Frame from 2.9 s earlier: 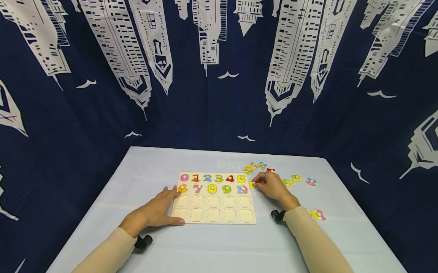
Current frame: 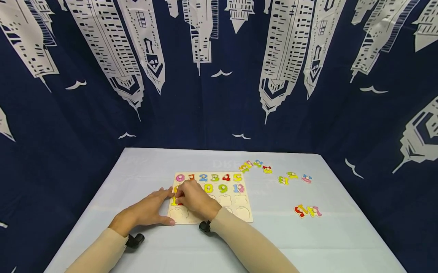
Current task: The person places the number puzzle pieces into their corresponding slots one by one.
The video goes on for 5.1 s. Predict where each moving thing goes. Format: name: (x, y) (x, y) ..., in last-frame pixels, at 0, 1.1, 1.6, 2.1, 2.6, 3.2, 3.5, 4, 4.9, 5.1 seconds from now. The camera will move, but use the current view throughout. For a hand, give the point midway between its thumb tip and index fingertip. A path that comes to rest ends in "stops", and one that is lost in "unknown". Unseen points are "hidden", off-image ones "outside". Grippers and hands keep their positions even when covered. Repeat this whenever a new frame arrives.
green and blue number 12 piece: (258, 163) hidden (257, 163) (257, 166) (250, 166) (211, 190) (195, 201) stops
right hand: (180, 199) (245, 161) (260, 163) (262, 164) (254, 166) (216, 190) (201, 201) (197, 201) (233, 187) (255, 178)

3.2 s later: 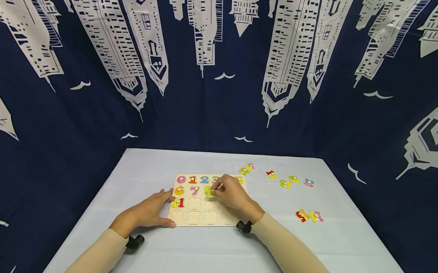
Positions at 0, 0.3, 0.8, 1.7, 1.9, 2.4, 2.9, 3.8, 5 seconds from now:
green and blue number 12 piece: (213, 193) (196, 203) stops
yellow and green number 13 piece: (285, 184) (285, 184) (285, 184) (285, 184) (285, 184) (283, 184) (280, 186) (224, 198) (209, 203)
right hand: (217, 192) (202, 203) (198, 203) (234, 190) (256, 182) (286, 184) (284, 185) (229, 196) (214, 202)

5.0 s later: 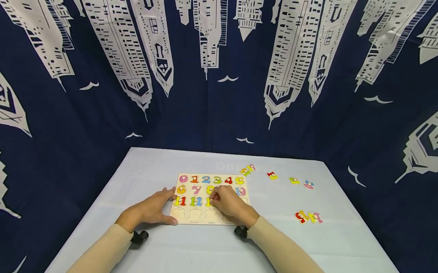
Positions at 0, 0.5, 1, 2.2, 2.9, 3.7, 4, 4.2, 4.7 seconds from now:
pink and yellow number 14 piece: (315, 218) (315, 218) (315, 218) (315, 217) (296, 205) (239, 202) (228, 202) stops
right hand: (216, 201) (229, 199) (266, 204) (319, 215) (300, 205) (240, 202) (230, 200) stops

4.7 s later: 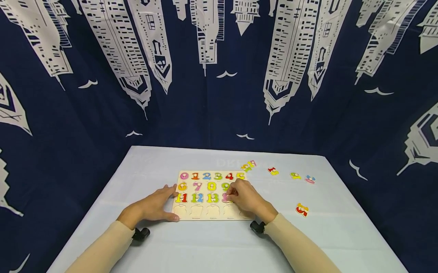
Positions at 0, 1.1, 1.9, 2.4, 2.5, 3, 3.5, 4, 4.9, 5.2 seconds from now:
yellow and red number 15 piece: (302, 210) (302, 210) (302, 210) (300, 208) (300, 208) (290, 205) (256, 199) (243, 198) stops
right hand: (232, 198) (237, 197) (297, 202) (308, 211) (307, 210) (296, 206) (263, 199) (250, 197) (247, 198) (254, 191)

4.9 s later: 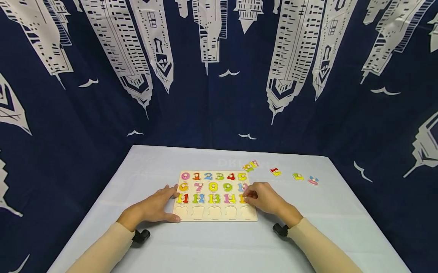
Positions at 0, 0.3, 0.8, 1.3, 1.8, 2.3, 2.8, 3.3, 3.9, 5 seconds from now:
green and yellow number 16 piece: (248, 168) (248, 168) (248, 168) (248, 168) (250, 170) (255, 177) (246, 183) (201, 205) (181, 212) (182, 212)
right hand: (250, 199) (256, 192) (276, 179) (259, 172) (255, 171) (260, 177) (250, 182) (208, 204) (186, 212) (198, 206)

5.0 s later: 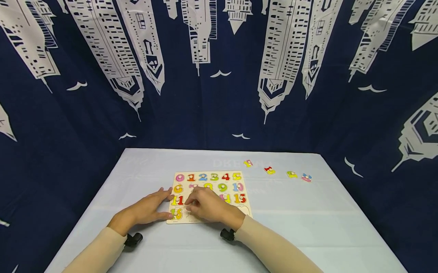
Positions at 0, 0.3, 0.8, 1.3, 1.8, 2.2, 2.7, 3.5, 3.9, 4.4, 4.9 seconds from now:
yellow and pink number 17 piece: (248, 163) (248, 163) (248, 163) (248, 163) (248, 164) (248, 169) (248, 171) (211, 203) (193, 215) stops
right hand: (192, 207) (209, 197) (239, 185) (255, 173) (254, 165) (253, 169) (254, 170) (217, 201) (200, 213) (199, 213) (202, 211)

